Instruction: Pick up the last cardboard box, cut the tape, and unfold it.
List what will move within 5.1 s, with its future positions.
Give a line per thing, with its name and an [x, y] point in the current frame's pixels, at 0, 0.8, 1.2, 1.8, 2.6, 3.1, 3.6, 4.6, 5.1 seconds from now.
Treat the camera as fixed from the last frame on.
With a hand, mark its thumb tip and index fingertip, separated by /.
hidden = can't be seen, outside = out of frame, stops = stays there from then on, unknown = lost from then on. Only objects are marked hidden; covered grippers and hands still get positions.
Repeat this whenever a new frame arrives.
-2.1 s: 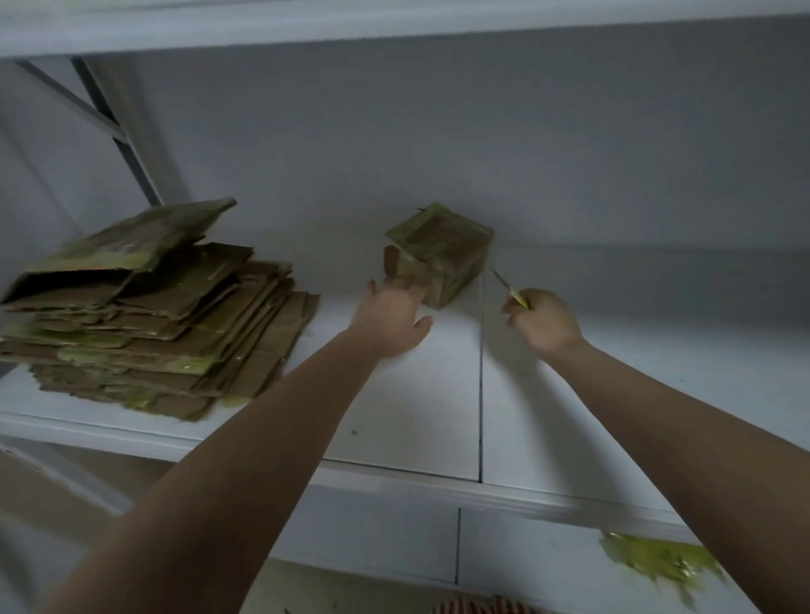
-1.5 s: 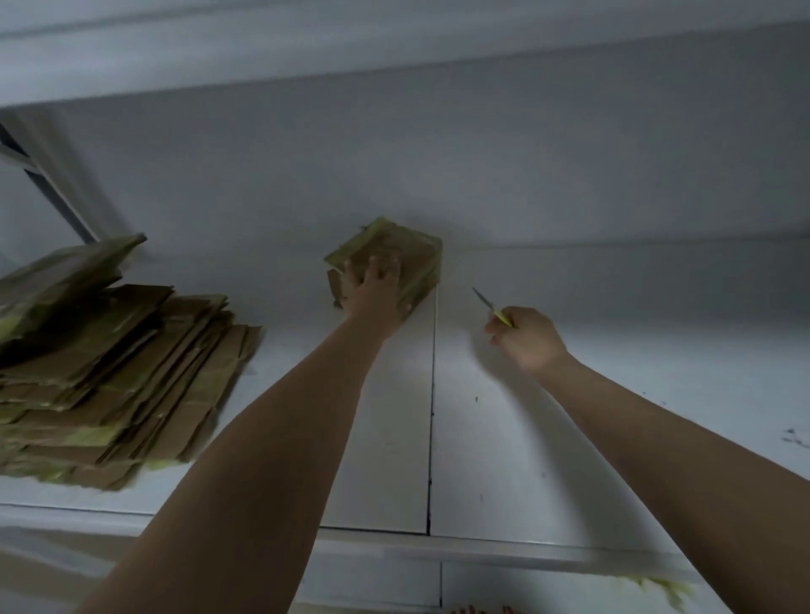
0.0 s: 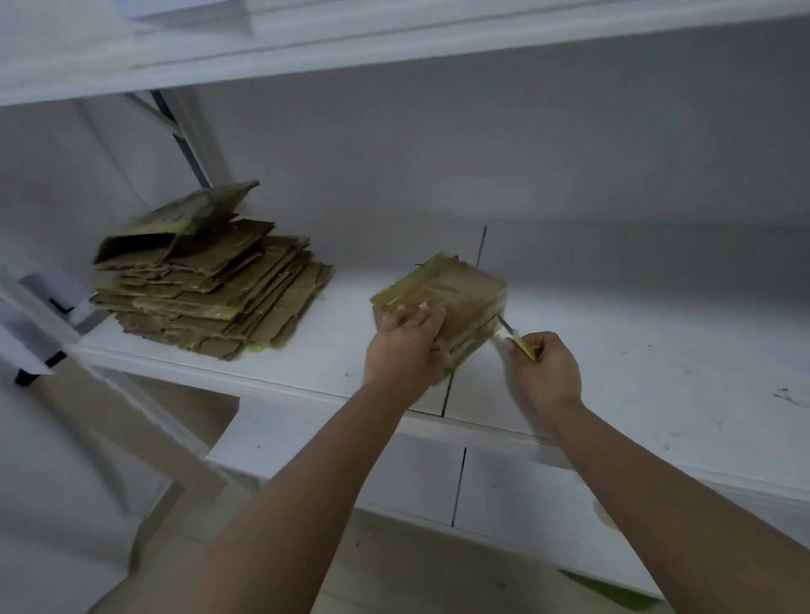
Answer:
small taped cardboard box: [442, 310] [464, 339] [464, 339] [460, 336] [469, 334] [471, 335] stops
yellow utility knife: [521, 344] [543, 341] [528, 330] [511, 352] [540, 375] [566, 387] [552, 403] [540, 389] [553, 405]
left hand: [440, 343]/[439, 305] [467, 339]/[466, 312] [465, 339]/[465, 310] [476, 333]/[466, 307] [495, 341]/[483, 312] [496, 345]/[483, 316] [496, 343]/[483, 315] [498, 339]/[483, 313] [520, 367]/[490, 312]
right hand: [510, 336]/[521, 345] [548, 348]/[540, 360] [530, 341]/[524, 356] [508, 365]/[514, 373] [539, 382]/[535, 402] [572, 390]/[571, 389] [560, 406]/[551, 391] [551, 398]/[545, 387] [564, 409]/[560, 401]

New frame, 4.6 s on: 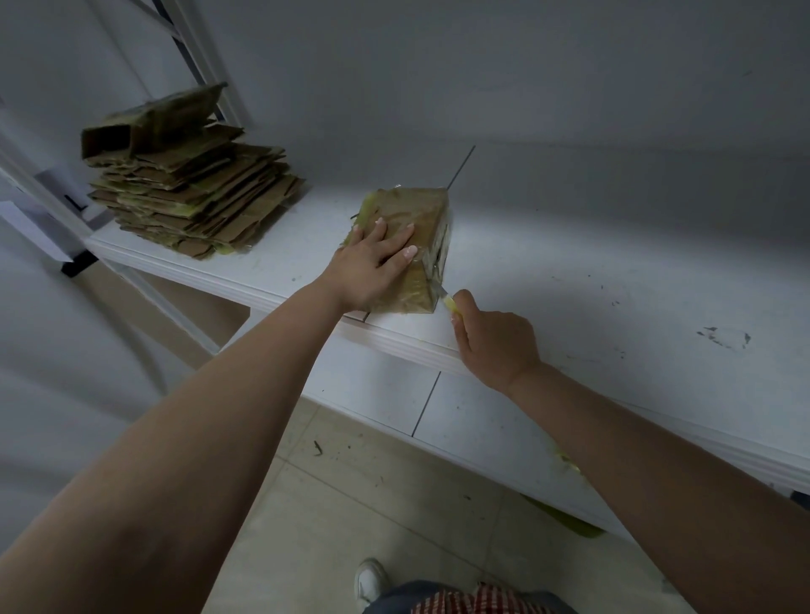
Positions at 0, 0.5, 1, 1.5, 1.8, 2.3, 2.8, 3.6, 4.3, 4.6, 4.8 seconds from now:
small taped cardboard box: [402, 247] [402, 248] [391, 258] [393, 260] [393, 260] [390, 258] [388, 256] [389, 257] [387, 257] [383, 258] [381, 268]
yellow utility knife: [449, 303] [458, 318] [475, 285] [473, 291] [471, 301] [497, 285] [498, 294] [434, 295] [408, 324] [413, 328] [425, 359]
left hand: [410, 249]/[410, 225] [422, 275]/[414, 224] [374, 288]/[386, 234] [385, 272]/[386, 231] [384, 274]/[386, 231] [386, 285]/[378, 227] [361, 290]/[358, 241] [364, 284]/[363, 246] [353, 284]/[363, 242] [349, 279]/[360, 236] [346, 280]/[353, 237]
right hand: [456, 311]/[458, 303] [465, 321]/[469, 316] [482, 289]/[486, 286] [477, 298]/[482, 290] [476, 306]/[481, 298] [501, 295]/[508, 298] [487, 295]/[492, 286] [434, 294]/[424, 254] [410, 327]/[405, 301] [403, 327]/[396, 302] [419, 360]/[411, 340]

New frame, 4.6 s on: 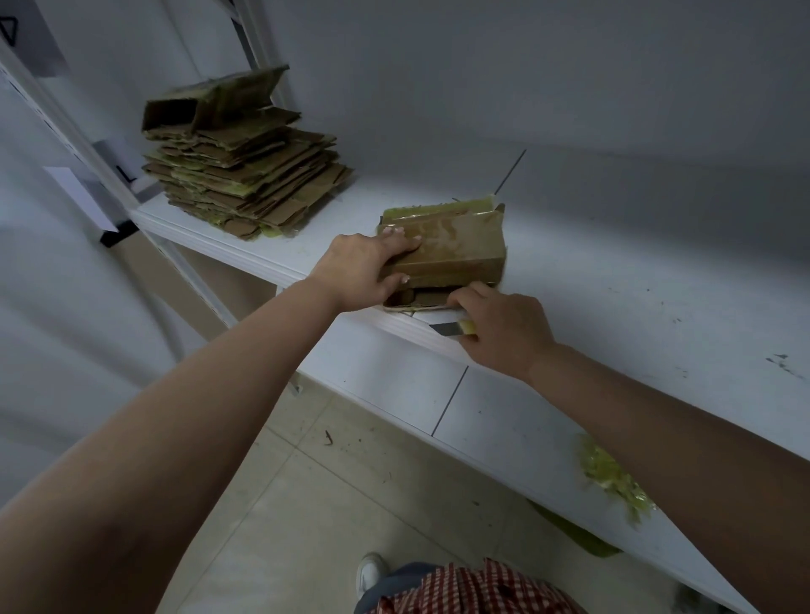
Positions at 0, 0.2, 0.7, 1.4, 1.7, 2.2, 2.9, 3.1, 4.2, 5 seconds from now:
small taped cardboard box: [442, 253] [438, 263] [443, 258] [448, 257] [457, 259] [458, 260] [455, 260] [450, 259] [444, 264] [451, 262]
yellow utility knife: [466, 327] [474, 359] [483, 292] [484, 290] [498, 289] [509, 285] [541, 242] [532, 235] [501, 275] [573, 283]
left hand: [405, 272]/[419, 229] [402, 273]/[413, 229] [416, 300]/[421, 234] [414, 288]/[424, 242] [425, 297]/[437, 239] [423, 303]/[439, 237] [432, 238]/[419, 232] [420, 225]/[405, 216] [412, 290]/[414, 225] [350, 281]/[358, 225]
right hand: [456, 325]/[450, 299] [468, 359]/[461, 338] [484, 297]/[482, 251] [484, 306]/[489, 270] [492, 305]/[495, 263] [493, 299]/[495, 255] [497, 241]/[518, 226] [497, 229]/[524, 204] [482, 286]/[495, 224] [559, 280]/[557, 255]

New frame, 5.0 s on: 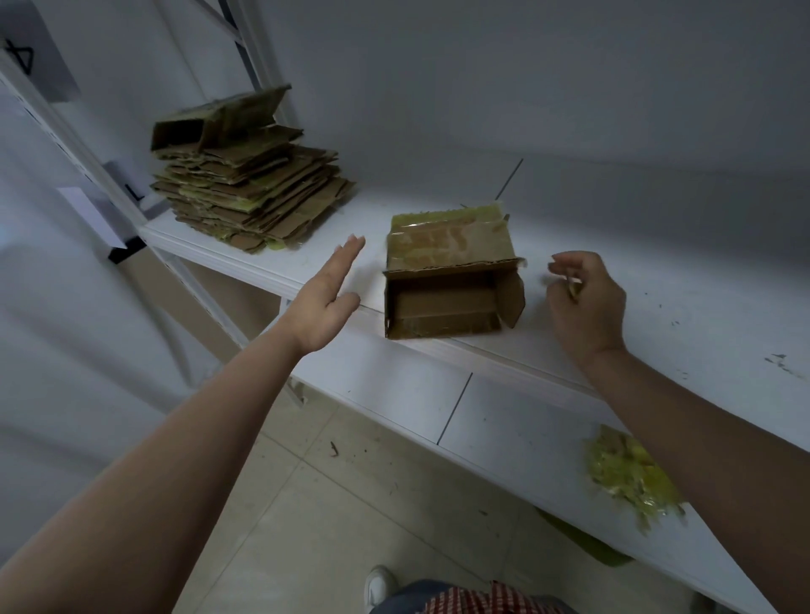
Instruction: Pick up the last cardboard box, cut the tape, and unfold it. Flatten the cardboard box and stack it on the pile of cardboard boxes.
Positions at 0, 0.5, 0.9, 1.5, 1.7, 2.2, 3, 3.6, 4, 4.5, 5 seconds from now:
small taped cardboard box: [452, 271] [460, 267] [408, 279] [434, 276] [439, 274] [440, 289] [439, 287] [440, 286] [448, 278] [454, 268] [410, 191]
yellow utility knife: [571, 289] [549, 229] [450, 280] [469, 265] [469, 258] [455, 285] [458, 282] [473, 265] [512, 260] [513, 252] [477, 187]
left hand: [354, 292]/[360, 237] [433, 250]/[414, 215] [384, 279]/[366, 236] [420, 297]/[406, 251] [426, 279]/[417, 237] [443, 287]/[434, 249] [443, 282]/[421, 246] [439, 287]/[419, 248] [419, 283]/[376, 245] [441, 260]/[393, 242] [391, 196]/[337, 147]
right hand: [557, 286]/[555, 261] [527, 229]/[513, 230] [440, 279]/[442, 243] [470, 266]/[461, 263] [461, 255]/[467, 225] [444, 284]/[456, 242] [446, 281]/[456, 243] [460, 259]/[464, 241] [509, 259]/[521, 254] [509, 258]/[525, 246] [480, 201]/[498, 173]

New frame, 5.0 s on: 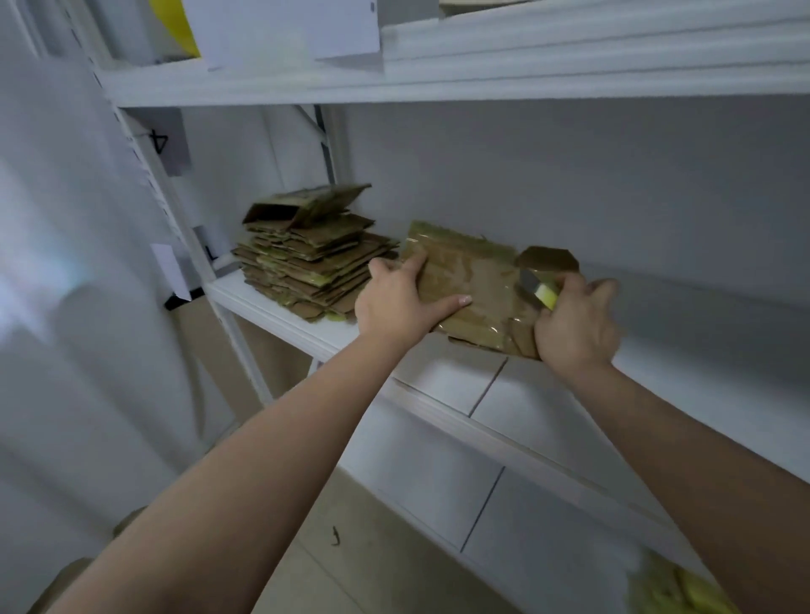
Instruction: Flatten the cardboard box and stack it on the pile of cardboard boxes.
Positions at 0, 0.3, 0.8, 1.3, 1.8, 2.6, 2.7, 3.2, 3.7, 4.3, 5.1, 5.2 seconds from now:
small taped cardboard box: [483, 291] [406, 237] [306, 198] [300, 162] [342, 224] [339, 240] [340, 242] [351, 266] [348, 267] [342, 234] [311, 213] [307, 209]
yellow utility knife: [545, 295] [443, 243] [312, 192] [306, 154] [344, 208] [318, 224] [318, 235] [333, 242] [328, 246] [321, 221] [309, 200] [310, 198]
left hand: [470, 296]/[422, 247] [352, 242]/[316, 190] [223, 193]/[200, 157] [232, 154]/[212, 133] [280, 202]/[279, 200] [264, 225]/[281, 195] [279, 225]/[280, 179] [305, 234]/[319, 220] [302, 240]/[313, 219] [291, 211]/[304, 210] [270, 188]/[288, 187] [271, 189]/[291, 187]
right hand: [549, 308]/[566, 285] [447, 257]/[461, 230] [311, 202]/[320, 174] [304, 162]/[307, 140] [341, 215]/[352, 205] [313, 228]/[321, 208] [314, 237]/[322, 217] [327, 241]/[341, 226] [323, 240]/[337, 226] [318, 226]/[325, 212] [305, 203]/[309, 206] [308, 200]/[310, 205]

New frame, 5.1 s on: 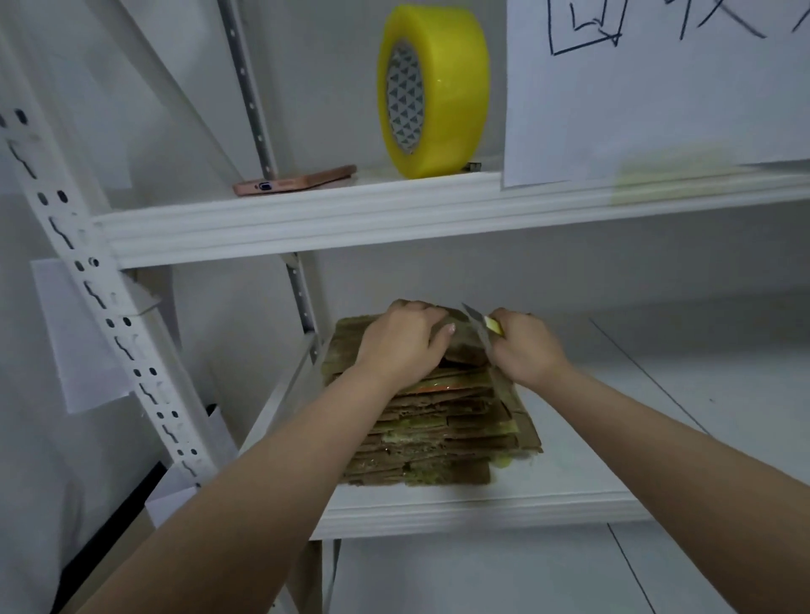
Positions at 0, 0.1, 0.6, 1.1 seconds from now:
yellow utility knife: [492, 325] [509, 321] [619, 330] [669, 380]
left hand: [449, 324]/[446, 317] [463, 325]/[463, 316] [569, 328]/[565, 310] [632, 376]/[618, 353]
right hand: [492, 329]/[488, 332] [510, 324]/[507, 330] [620, 330]/[620, 342] [678, 382]/[676, 375]

